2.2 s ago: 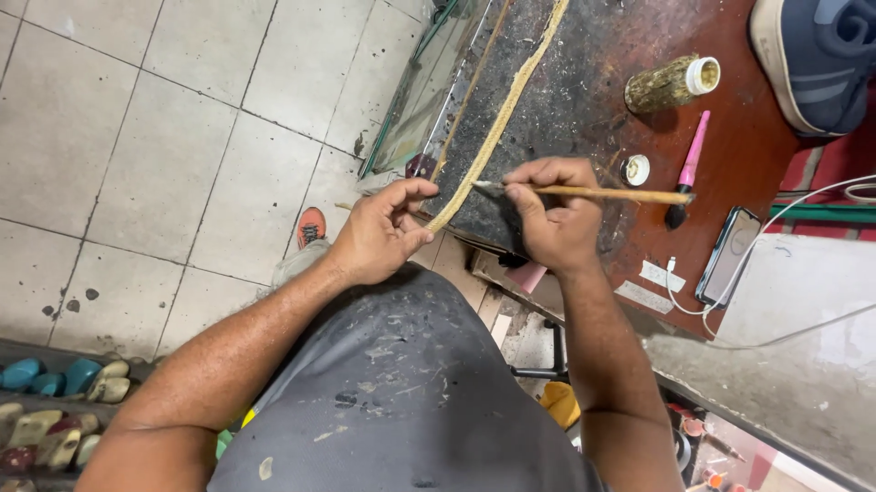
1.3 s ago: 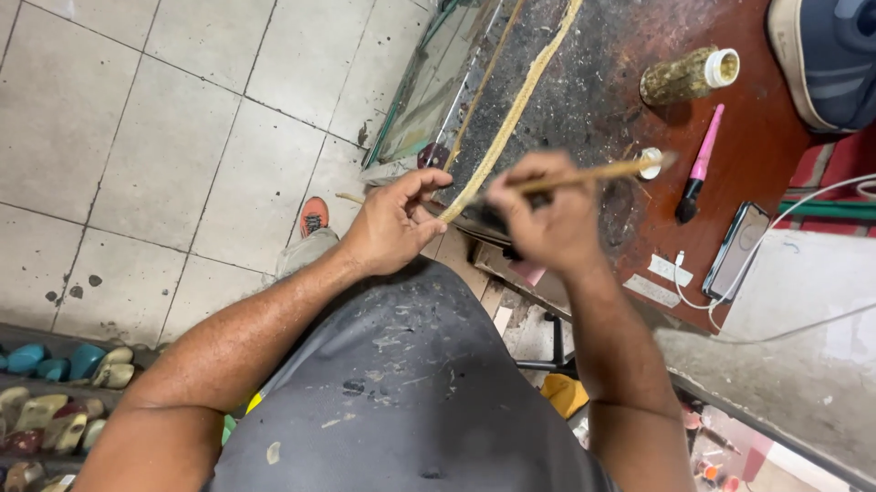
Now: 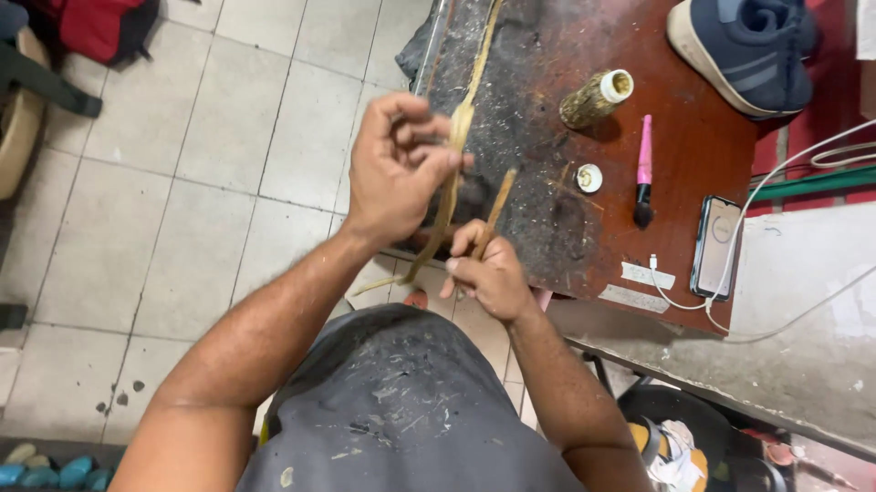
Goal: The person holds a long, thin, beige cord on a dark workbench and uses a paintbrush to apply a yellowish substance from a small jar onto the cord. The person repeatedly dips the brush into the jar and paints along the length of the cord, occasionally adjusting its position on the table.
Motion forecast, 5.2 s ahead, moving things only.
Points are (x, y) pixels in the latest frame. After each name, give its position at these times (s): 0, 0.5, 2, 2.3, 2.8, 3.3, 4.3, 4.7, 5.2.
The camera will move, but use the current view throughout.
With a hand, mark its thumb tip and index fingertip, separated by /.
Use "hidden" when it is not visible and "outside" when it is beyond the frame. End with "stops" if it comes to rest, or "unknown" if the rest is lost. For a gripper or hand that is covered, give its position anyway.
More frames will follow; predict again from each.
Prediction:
long beige cord: (461, 130) (515, 107) (500, 99) (503, 86) (495, 72) (502, 71) (501, 73) (500, 67) (501, 64)
wooden-handled paintbrush: (487, 232) (510, 251) (751, 196) (743, 90) (710, 60) (746, 58) (631, 82) (596, 43) (585, 36)
left hand: (451, 153)/(427, 108) (524, 49)/outside (496, 155)/(497, 107) (496, 157)/(498, 112) (488, 160)/(492, 118) (490, 161)/(496, 122) (490, 164)/(494, 125) (496, 140)/(490, 125) (493, 141)/(487, 114)
right hand: (450, 262)/(458, 252) (468, 267)/(482, 252) (695, 171)/(680, 185) (694, 81)/(690, 82) (663, 66)/(673, 58) (726, 41)/(728, 56) (602, 70)/(596, 78) (545, 44)/(554, 40) (538, 48)/(545, 46)

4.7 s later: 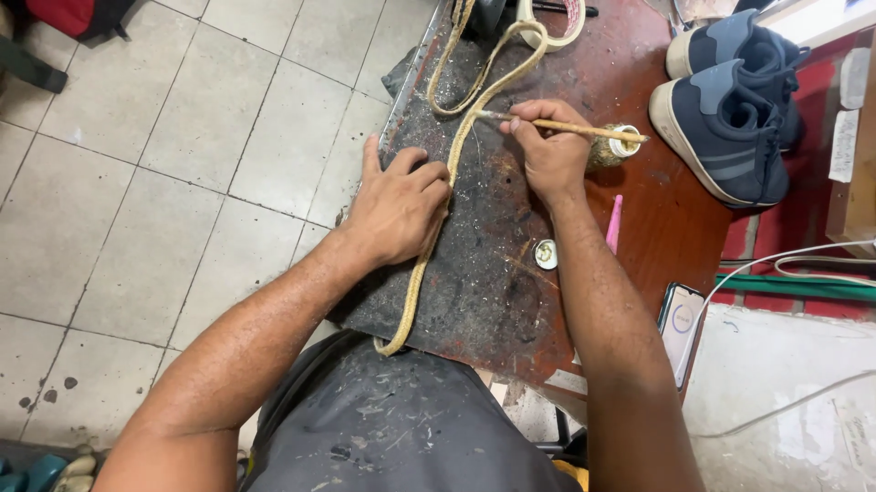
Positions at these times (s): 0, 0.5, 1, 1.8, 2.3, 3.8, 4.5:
wooden-handled paintbrush: (564, 126) (553, 118) (544, 123) (535, 122) (569, 115) (543, 114) (537, 144)
right hand: (512, 118)/(522, 115) (504, 121)/(510, 122) (498, 125)/(501, 126) (491, 124)/(496, 127) (526, 104)/(532, 107) (497, 126)/(503, 126) (486, 145)/(503, 146)

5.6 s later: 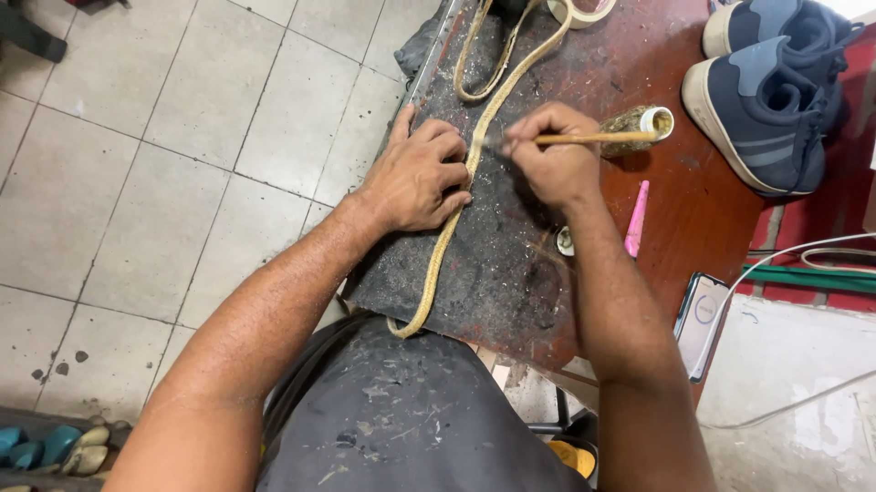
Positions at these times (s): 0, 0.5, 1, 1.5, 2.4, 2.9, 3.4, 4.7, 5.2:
long beige cord: (480, 130) (482, 126) (483, 124) (486, 118) (483, 126) (483, 137) (496, 135) (476, 156) (476, 153)
wooden-handled paintbrush: (569, 138) (577, 130) (569, 127) (594, 95) (579, 95) (657, 167) (721, 113) (577, 163) (552, 180)
left hand: (471, 193)/(456, 187) (471, 200)/(460, 184) (471, 201)/(460, 185) (471, 200)/(460, 184) (472, 201)/(459, 185) (472, 202)/(454, 193) (456, 251)/(459, 205) (439, 271)/(438, 250) (437, 271)/(435, 249)
right hand: (513, 136)/(525, 140) (528, 124)/(534, 129) (526, 118)/(530, 126) (555, 79)/(558, 82) (524, 116)/(527, 117) (584, 158)/(599, 166) (689, 124)/(683, 116) (508, 173)/(521, 169) (488, 192)/(501, 189)

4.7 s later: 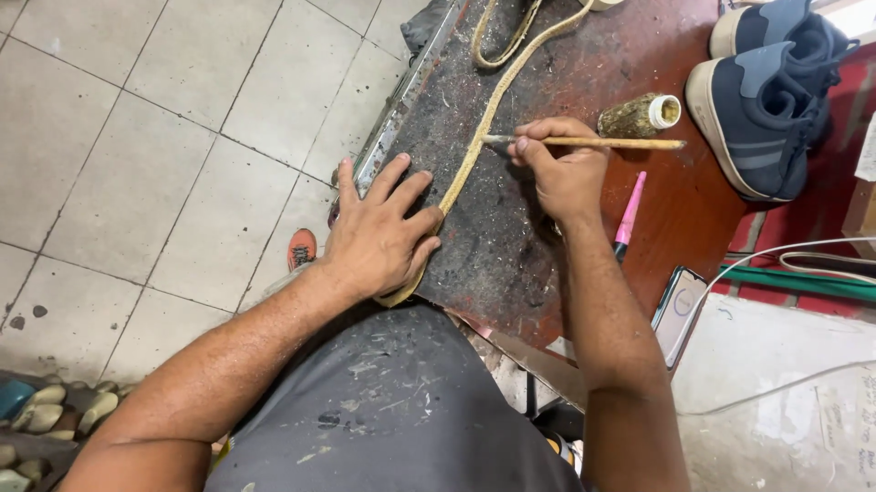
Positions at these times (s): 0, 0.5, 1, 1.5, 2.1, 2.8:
long beige cord: (485, 126) (485, 122) (483, 132) (486, 130) (480, 139) (477, 146)
wooden-handled paintbrush: (584, 142) (558, 157) (558, 174) (591, 119) (567, 169) (527, 237)
right hand: (514, 147)/(528, 144) (492, 165)/(506, 162) (490, 172)/(498, 179) (531, 124)/(532, 128) (488, 179)/(498, 186) (469, 214)/(476, 219)

